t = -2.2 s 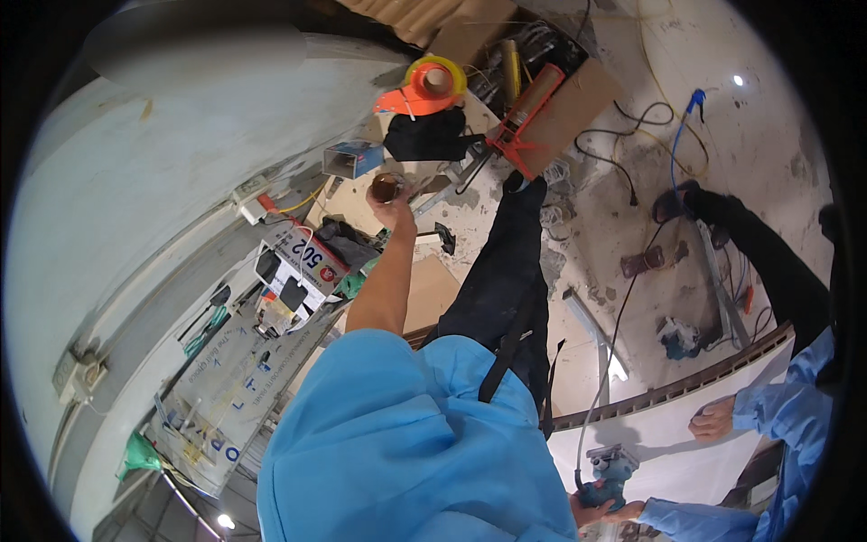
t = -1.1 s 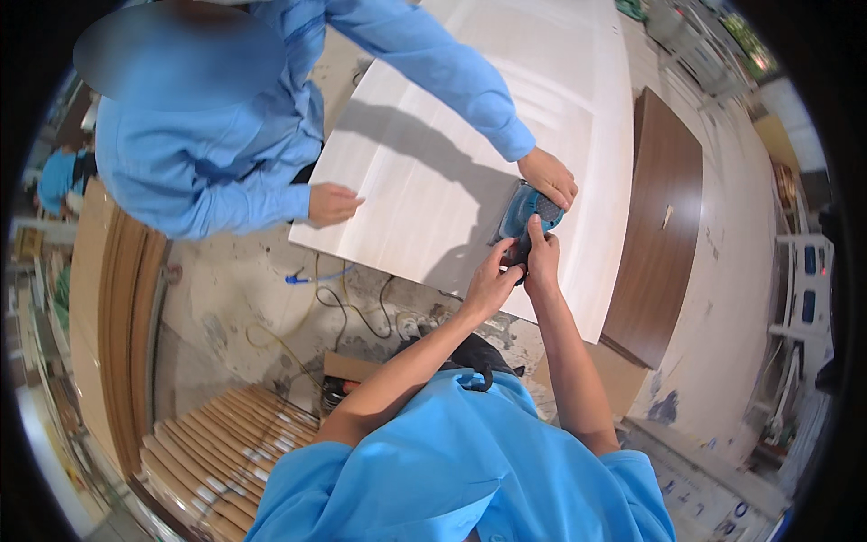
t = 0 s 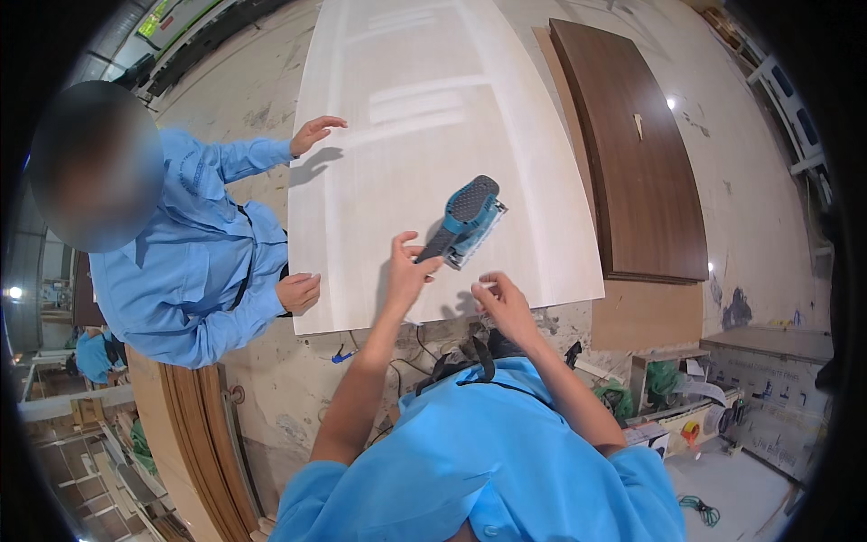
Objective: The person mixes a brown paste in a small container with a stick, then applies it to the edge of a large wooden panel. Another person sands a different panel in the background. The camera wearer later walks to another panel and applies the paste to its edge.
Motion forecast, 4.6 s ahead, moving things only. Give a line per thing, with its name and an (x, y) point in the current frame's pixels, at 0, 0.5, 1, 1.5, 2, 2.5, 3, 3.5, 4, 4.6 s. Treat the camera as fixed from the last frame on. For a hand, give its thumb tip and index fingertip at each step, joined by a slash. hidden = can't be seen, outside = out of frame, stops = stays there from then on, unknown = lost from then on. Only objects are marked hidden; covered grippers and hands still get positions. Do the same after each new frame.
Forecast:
small can of brown paste: hidden hidden (541, 464) (541, 464) (541, 464) (564, 462) (645, 461) (714, 402) (716, 391) (711, 385)
teal electric sander: (466, 221) (423, 210) (441, 152) (335, 103) stops
left hand: (440, 259)/(416, 236) (405, 239)/(391, 224) (517, 361)/(505, 360) (590, 425)/(590, 425) (613, 406)/(614, 403) (588, 427)/(592, 444) (634, 453)/(642, 466) (707, 398)/(716, 406) (709, 388)/(717, 395) (705, 382)/(714, 387)
right hand: (475, 288)/(481, 282) (451, 212)/(428, 172) (447, 179)/(434, 137) (465, 347)/(451, 343) (550, 449)/(532, 470) (566, 452)/(557, 471) (650, 455)/(647, 477) (676, 460)/(670, 462) (661, 453)/(659, 454) (709, 426)/(708, 429)

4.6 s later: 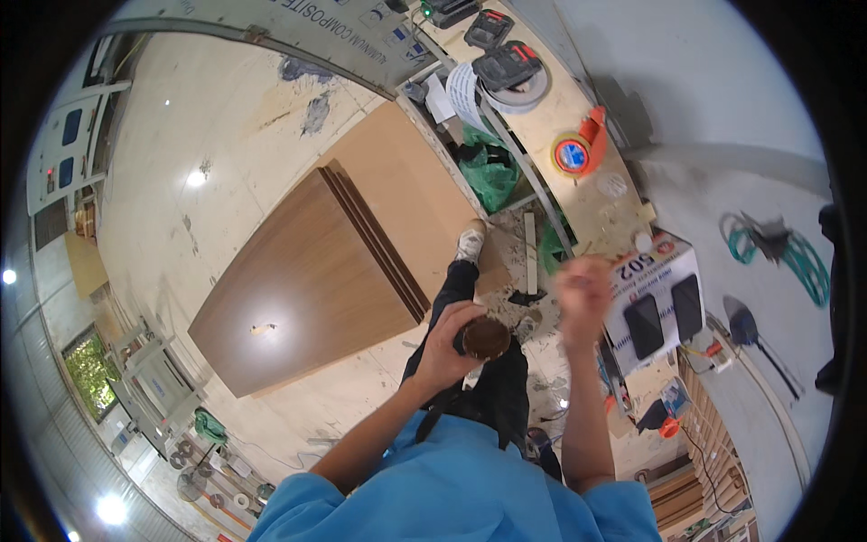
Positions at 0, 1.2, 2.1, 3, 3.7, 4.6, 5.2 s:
small can of brown paste: (484, 339) (439, 268) (436, 284) outside outside outside outside
black cloth rag: hidden (493, 204) (479, 297) (588, 523) outside outside outside
left hand: (487, 353)/(482, 310) (456, 290)/(435, 246) (452, 310)/(439, 258) outside outside outside outside
right hand: (565, 269)/(574, 269) (496, 196)/(504, 187) (491, 307)/(494, 301) (585, 531)/(592, 520) outside outside outside

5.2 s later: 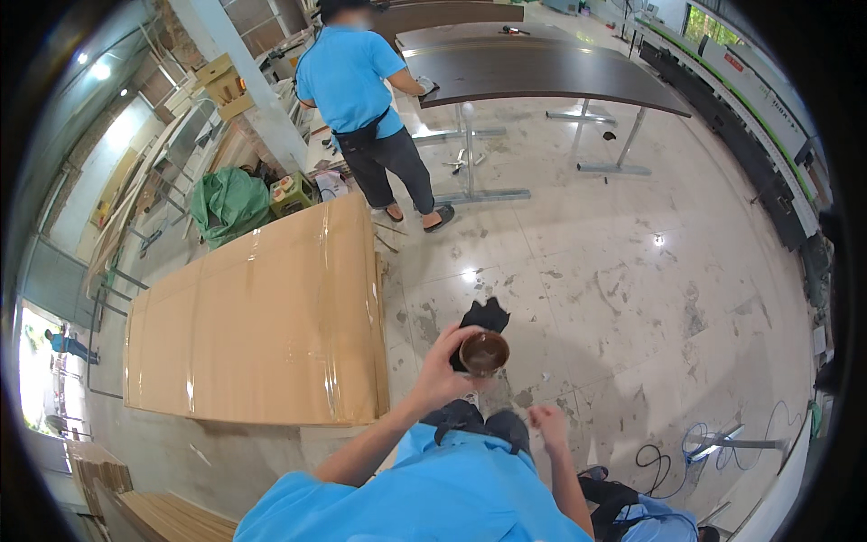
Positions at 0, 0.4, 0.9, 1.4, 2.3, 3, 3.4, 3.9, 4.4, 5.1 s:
small can of brown paste: (484, 354) (490, 220) (472, 144) (473, 112) (463, 100) (427, 112) (418, 123) (411, 120) (405, 124) (399, 130)
thin white swab stick: (528, 413) (549, 336) (515, 123) (480, 94) (467, 89) (434, 104) (432, 120) (418, 116) (430, 123) (438, 126)
black cloth rag: (484, 318) (487, 191) (463, 128) (466, 98) (453, 92) (422, 103) (412, 115) (404, 113) (399, 117) (394, 124)
left hand: (492, 385)/(483, 332) (496, 244)/(488, 204) (479, 157)/(468, 132) (472, 123)/(468, 102) (461, 108)/(457, 92) (423, 122)/(424, 103) (418, 130)/(414, 116) (413, 128)/(407, 114) (409, 131)/(400, 119) (404, 136)/(396, 126)
right hand: (534, 409)/(528, 413) (554, 316)/(550, 318) (527, 123)/(524, 129) (488, 96)/(487, 92) (472, 89)/(472, 87) (440, 103)/(440, 102) (435, 120)/(436, 122) (425, 115)/(425, 115) (428, 125)/(431, 126) (433, 128)/(436, 130)

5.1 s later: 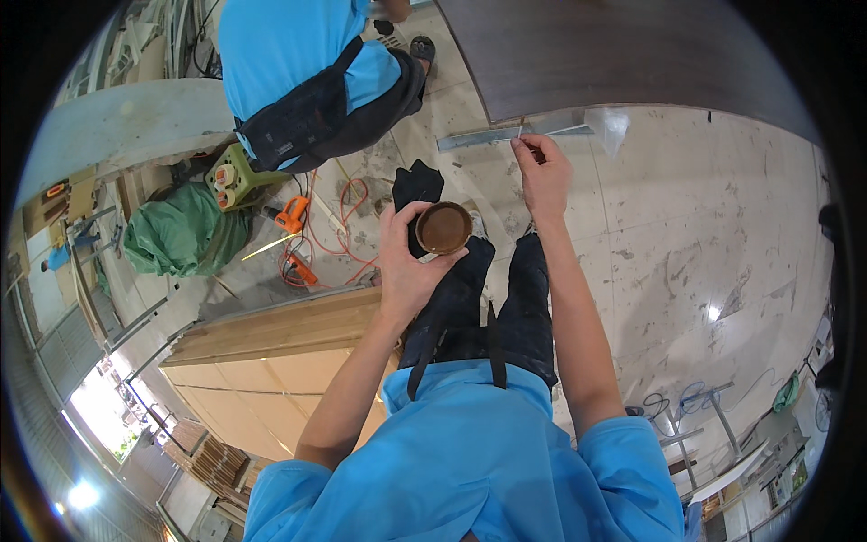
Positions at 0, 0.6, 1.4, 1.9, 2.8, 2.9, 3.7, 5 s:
small can of brown paste: (443, 228) (446, 234) (447, 236) (446, 235) (446, 239) (445, 239) (449, 236) (467, 234)
thin white swab stick: (520, 130) (503, 134) (528, 127) (497, 137) (504, 138) (504, 138) (513, 139) (546, 123)
black cloth rag: (417, 187) (422, 191) (422, 191) (417, 192) (418, 196) (418, 196) (422, 191) (445, 186)
left hand: (460, 251)/(428, 210) (463, 255)/(432, 214) (464, 258)/(432, 215) (460, 256)/(429, 214) (460, 261)/(429, 219) (460, 261)/(429, 219) (461, 258)/(432, 214) (480, 256)/(453, 210)
right hand: (512, 142)/(516, 141) (504, 144)/(509, 141) (523, 139)/(528, 138) (498, 152)/(501, 152) (505, 150)/(507, 151) (505, 150)/(507, 151) (513, 157)/(516, 155) (557, 135)/(559, 132)

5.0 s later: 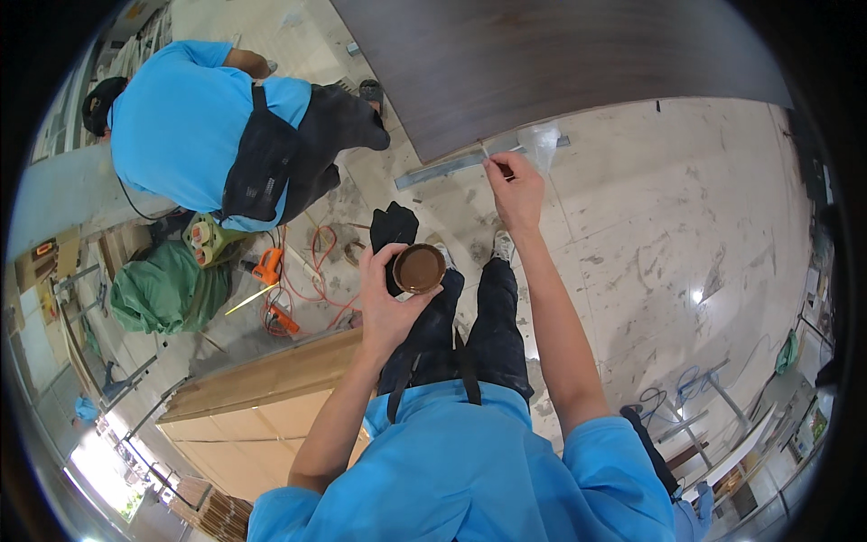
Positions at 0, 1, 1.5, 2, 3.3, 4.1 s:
small can of brown paste: (419, 268) (451, 266) (449, 264) (448, 263) (439, 271) (496, 250)
thin white swab stick: (484, 150) (503, 144) (537, 135) (503, 147) (482, 157) (568, 126)
black cloth rag: (393, 228) (430, 218) (427, 214) (425, 216) (415, 223) (474, 196)
left hand: (435, 287)/(403, 249) (467, 287)/(438, 243) (467, 286)/(436, 241) (464, 286)/(434, 243) (457, 290)/(425, 248) (510, 272)/(486, 225)
right hand: (495, 160)/(497, 157) (517, 154)/(520, 152) (531, 149)/(536, 151) (517, 153)/(522, 152) (476, 171)/(478, 168) (561, 142)/(562, 141)

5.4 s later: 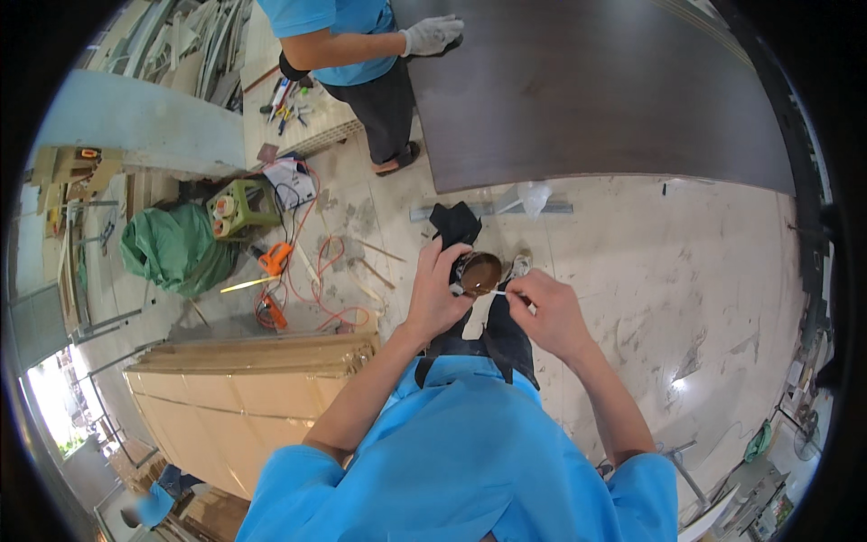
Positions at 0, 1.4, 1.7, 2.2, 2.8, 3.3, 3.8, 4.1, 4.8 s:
small can of brown paste: (475, 272) (448, 277) (459, 275) (473, 271) (491, 273) (503, 273) (522, 281) (550, 299) (521, 313)
thin white swab stick: (499, 291) (524, 193) (544, 192) (564, 190) (572, 188) (606, 184) (582, 206) (565, 231) (612, 163)
black cloth rag: (455, 225) (436, 237) (449, 233) (465, 228) (485, 230) (499, 227) (518, 233) (542, 252) (607, 166)
left hand: (476, 289)/(465, 248) (466, 299)/(441, 258) (474, 295)/(452, 253) (488, 293)/(466, 249) (503, 296)/(487, 252) (516, 296)/(500, 250) (529, 308)/(521, 256) (547, 328)/(554, 274) (527, 336)/(529, 284)
right hand: (512, 299)/(514, 296) (519, 202)/(521, 200) (536, 199)/(537, 199) (558, 198)/(560, 199) (575, 191)/(577, 193) (595, 190)/(597, 193) (583, 207)/(577, 208) (562, 233)/(554, 232) (605, 153)/(607, 149)

